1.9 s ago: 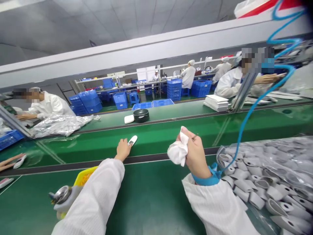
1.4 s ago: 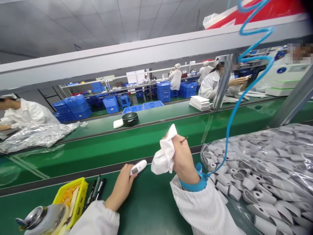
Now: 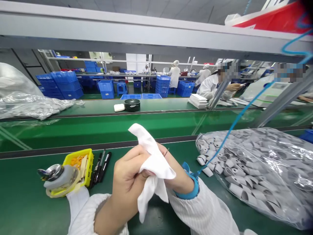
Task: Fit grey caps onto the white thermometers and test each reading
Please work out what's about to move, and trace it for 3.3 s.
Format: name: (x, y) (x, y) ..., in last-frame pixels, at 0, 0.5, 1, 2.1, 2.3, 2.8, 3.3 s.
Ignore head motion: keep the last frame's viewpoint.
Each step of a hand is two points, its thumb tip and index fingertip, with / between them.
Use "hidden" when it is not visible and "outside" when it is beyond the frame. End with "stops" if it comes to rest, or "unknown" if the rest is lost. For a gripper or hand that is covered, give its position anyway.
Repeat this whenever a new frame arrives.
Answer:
white wiping cloth: (153, 166) (151, 163) (150, 178) (147, 176) (134, 169) (153, 181) (122, 172)
small wooden-handled pick tool: (166, 153) (173, 147) (164, 156) hidden hidden hidden hidden
left hand: (157, 166)/(168, 176) (146, 150)/(159, 146) (160, 166)/(174, 185) (154, 160)/(157, 190) (143, 149)/(146, 164) (162, 171)/(178, 191) (108, 151)/(119, 161)
right hand: (135, 175)/(142, 160) (188, 140)/(161, 160) (138, 182)/(156, 183) (132, 183)/(144, 178) (135, 176)/(146, 179) unknown

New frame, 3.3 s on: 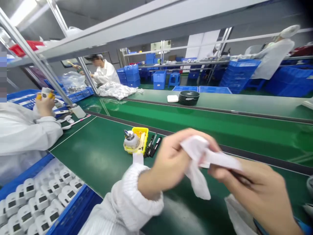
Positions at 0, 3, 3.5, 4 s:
white wiping cloth: (201, 160) hidden hidden outside
right hand: (211, 163)/(214, 177) outside/(240, 191) outside/(275, 207) outside/(283, 196)

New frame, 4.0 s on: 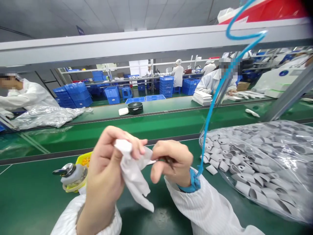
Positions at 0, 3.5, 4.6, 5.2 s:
white wiping cloth: (134, 173) (110, 193) (81, 157) (85, 162)
white digital thermometer: hidden hidden (141, 167) (151, 161)
left hand: (135, 141)/(138, 151) (104, 163)/(99, 163) (86, 130)/(85, 129) (142, 162)/(140, 157)
right hand: (147, 175)/(155, 167) (145, 177)/(142, 174) (143, 142)/(146, 148) (166, 147)/(172, 154)

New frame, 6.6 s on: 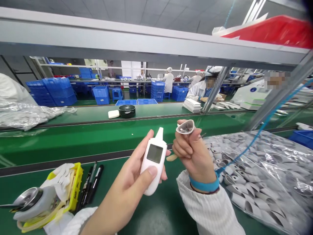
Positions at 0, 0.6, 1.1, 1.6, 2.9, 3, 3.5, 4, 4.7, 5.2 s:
white digital thermometer: (154, 162) (158, 165) (157, 163) (157, 155) (146, 151) (147, 151) (147, 160) (148, 155) (151, 153) (144, 153)
grey thermometer cap: (185, 127) (168, 141) (164, 142) (164, 139) (147, 128) (148, 129) (154, 137) (152, 132) (154, 132) (150, 130)
small wooden-handled pick tool: (174, 157) hidden hidden hidden (152, 150) (153, 149) (162, 160) (175, 174) (162, 151) (175, 152)
silver coin battery: hidden hidden hidden hidden (145, 148) (147, 149) (151, 151) (156, 153) (152, 150) (147, 147)
left hand: (155, 161)/(151, 132) (166, 166)/(149, 130) (167, 163)/(149, 130) (161, 156)/(149, 162) (144, 145)/(147, 133) (146, 146)/(147, 133) (147, 149)/(153, 139) (151, 157)/(147, 130) (153, 156)/(150, 130) (148, 155)/(144, 128)
right hand: (194, 125)/(177, 124) (168, 136)/(163, 131) (163, 140)/(155, 131) (163, 137)/(156, 129) (153, 150)/(159, 166) (154, 149)/(160, 165) (152, 151)/(145, 152) (158, 157)/(153, 160) (148, 149)/(151, 142) unknown

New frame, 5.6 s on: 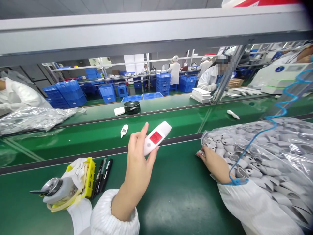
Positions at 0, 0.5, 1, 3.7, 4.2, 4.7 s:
white digital thermometer: (156, 139) (162, 149) (155, 147) (92, 126) (136, 128) (136, 135)
white digital thermometer: (233, 114) (233, 114) (233, 114) hidden (174, 181) (180, 183)
grey thermometer cap: (165, 128) (166, 132) (159, 130) (98, 108) (140, 121) (137, 132)
small wooden-handled pick tool: (186, 145) (193, 145) (162, 149) hidden hidden hidden
silver coin battery: (155, 142) (162, 143) (156, 149) hidden hidden hidden
left hand: (154, 145)/(149, 124) (164, 142)/(164, 136) (154, 146)/(155, 133) (103, 134)/(92, 109) (138, 134)/(137, 125) (138, 138)/(134, 135)
right hand: (199, 152)/(201, 154) (193, 146)/(195, 153) (164, 148)/(170, 163) unknown

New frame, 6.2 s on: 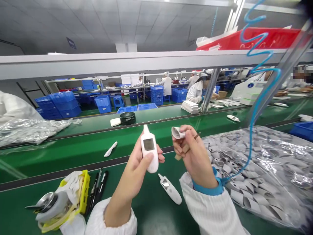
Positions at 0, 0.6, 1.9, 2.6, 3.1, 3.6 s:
white digital thermometer: (149, 150) (162, 164) (162, 159) (149, 153) (150, 157) (151, 160)
grey thermometer cap: (178, 133) (168, 144) (168, 142) (153, 133) (155, 137) (156, 140)
small wooden-handled pick tool: (183, 151) hidden hidden (157, 151) (148, 151) hidden
left hand: (155, 150)/(152, 135) (172, 166)/(153, 135) (170, 162)/(162, 166) (150, 145)/(153, 138) unknown
right hand: (183, 129)/(179, 132) (167, 142)/(163, 137) (166, 138)/(162, 135) (159, 147)/(164, 160) (146, 150)/(153, 155) (158, 151)/(152, 154)

